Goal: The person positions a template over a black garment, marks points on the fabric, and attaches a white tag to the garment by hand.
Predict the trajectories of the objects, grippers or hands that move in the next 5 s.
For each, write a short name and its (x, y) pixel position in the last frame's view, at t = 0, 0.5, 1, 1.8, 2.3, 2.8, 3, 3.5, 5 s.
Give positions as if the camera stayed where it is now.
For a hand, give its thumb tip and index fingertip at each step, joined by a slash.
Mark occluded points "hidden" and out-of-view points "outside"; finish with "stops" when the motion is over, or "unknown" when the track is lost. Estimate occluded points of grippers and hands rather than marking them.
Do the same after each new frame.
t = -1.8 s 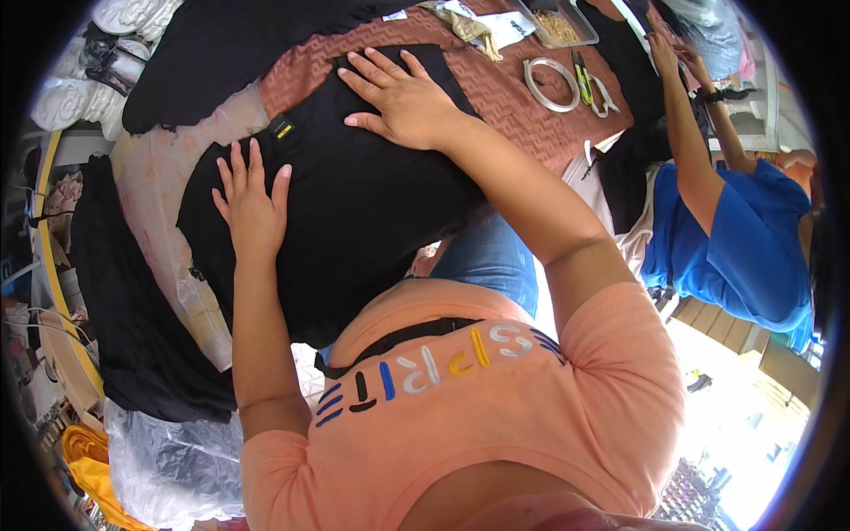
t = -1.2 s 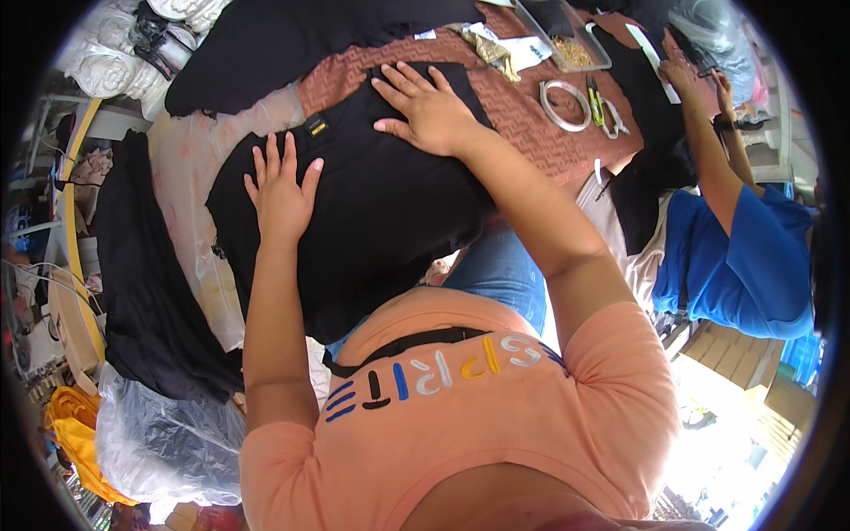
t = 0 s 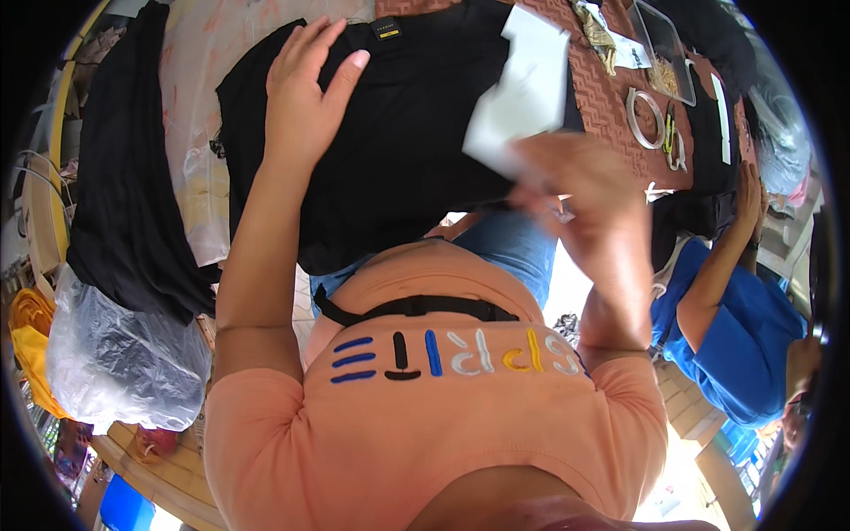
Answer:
white paper template: (521, 90) (500, 105) (484, 112) (465, 100) (460, 94) (458, 93) (459, 92) hidden (456, 88)
left hand: (366, 60)/(342, 23) (456, 208)/(471, 154) (476, 221)/(473, 161) (460, 209)/(460, 161) (460, 201)/(459, 151) stops
right hand: (528, 186)/(533, 145) (518, 117)/(544, 80) (501, 110)/(523, 71) (474, 77)/(480, 42) (472, 63)/(471, 30) stops

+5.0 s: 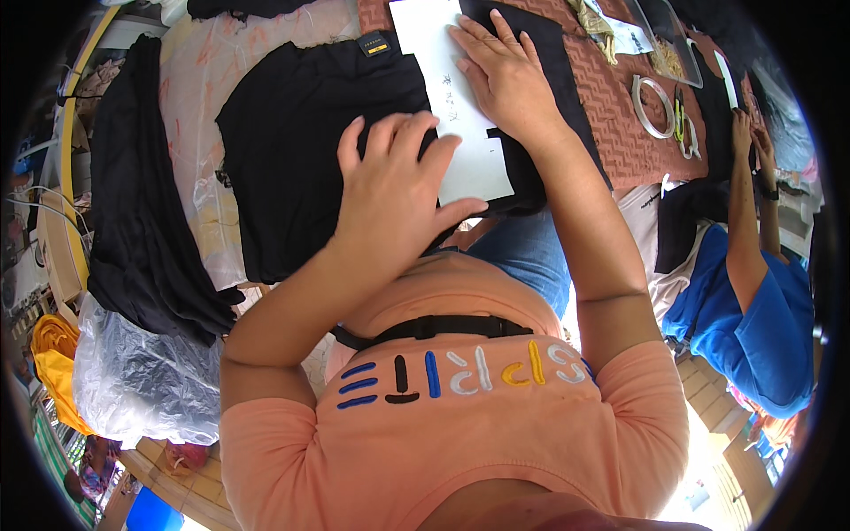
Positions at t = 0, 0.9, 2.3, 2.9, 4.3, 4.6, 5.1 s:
white paper template: (452, 96) (459, 111) (461, 106) (451, 95) (458, 96) (454, 103) (461, 110)
left hand: (467, 201)/(453, 143) (458, 155)/(469, 92) (466, 149)/(473, 93) (450, 149)/(474, 97) (455, 155)/(481, 98) (452, 154)/(468, 99) (461, 154)/(473, 95)
right hand: (464, 62)/(455, 29) (544, 102)/(543, 62) (507, 192)/(503, 183) (503, 200)/(498, 191) (680, 58)/(680, 53) (684, 36)/(687, 30) (503, 224)/(501, 214)

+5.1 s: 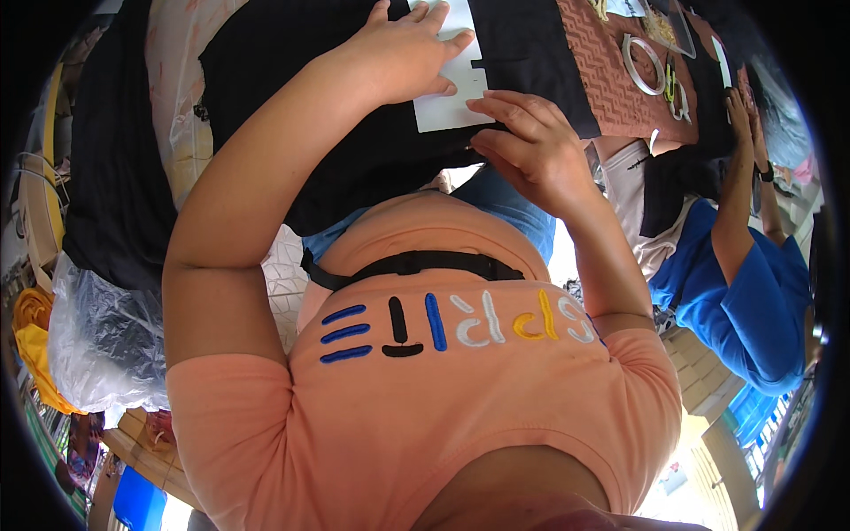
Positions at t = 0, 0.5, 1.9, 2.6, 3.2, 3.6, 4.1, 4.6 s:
small gold metal tag: (470, 146) (451, 128) (451, 130) (485, 62) (478, 54) (478, 62) stops
right hand: (484, 153)/(482, 141) (462, 137)/(463, 127) (465, 140)/(465, 130) (496, 67)/(490, 60) (490, 53)/(495, 52) (500, 59)/(497, 46) (488, 64)/(487, 54) (489, 63)/(492, 54)

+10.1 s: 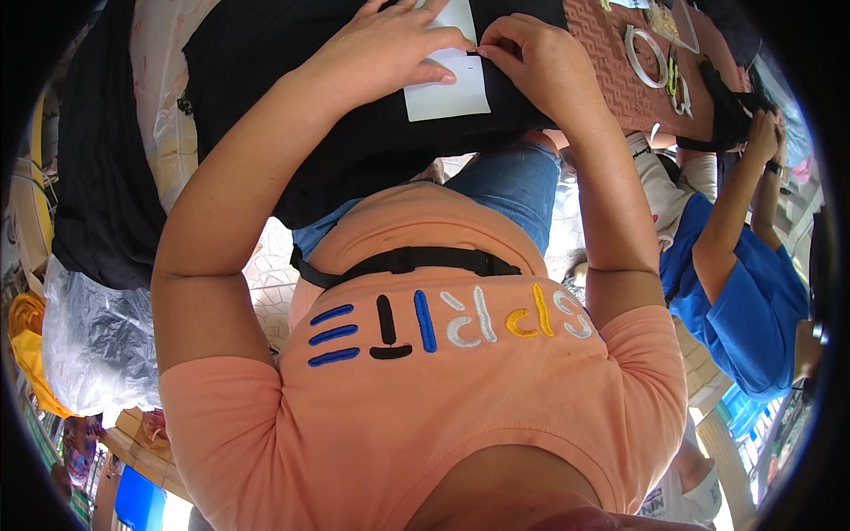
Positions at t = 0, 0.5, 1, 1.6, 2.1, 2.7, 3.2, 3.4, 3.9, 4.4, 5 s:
left hand: (444, 74)/(462, 36) (444, 77)/(463, 39) (446, 77)/(465, 41) (447, 76)/(461, 46) (447, 76)/(463, 44) (444, 83)/(465, 57) (443, 83)/(462, 60) (445, 83)/(464, 60) (445, 82)/(459, 59) (444, 81)/(461, 54) (444, 78)/(461, 31)
right hand: (489, 50)/(490, 40) (488, 50)/(487, 39) (494, 49)/(495, 41) (512, 81)/(498, 63) (493, 52)/(496, 41) (490, 52)/(492, 43) (488, 52)/(489, 42) (488, 50)/(488, 39) (502, 49)/(503, 39) (497, 60)/(498, 51) (499, 67)/(505, 53)

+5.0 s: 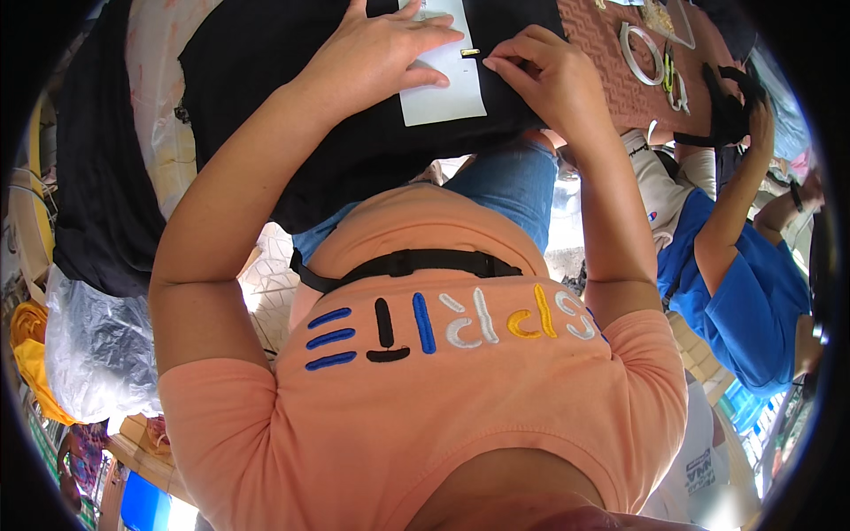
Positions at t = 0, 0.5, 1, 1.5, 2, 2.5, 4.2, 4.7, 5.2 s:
white paper template: (438, 37) (431, 15) hidden hidden hidden hidden hidden hidden hidden
left hand: (437, 81)/(453, 33) (381, 8)/outside (279, 1)/outside (321, 14)/outside (455, 122)/(473, 94) (458, 138)/(483, 101) stops
right hand: (492, 68)/(498, 54) (477, 120)/(478, 99) unknown

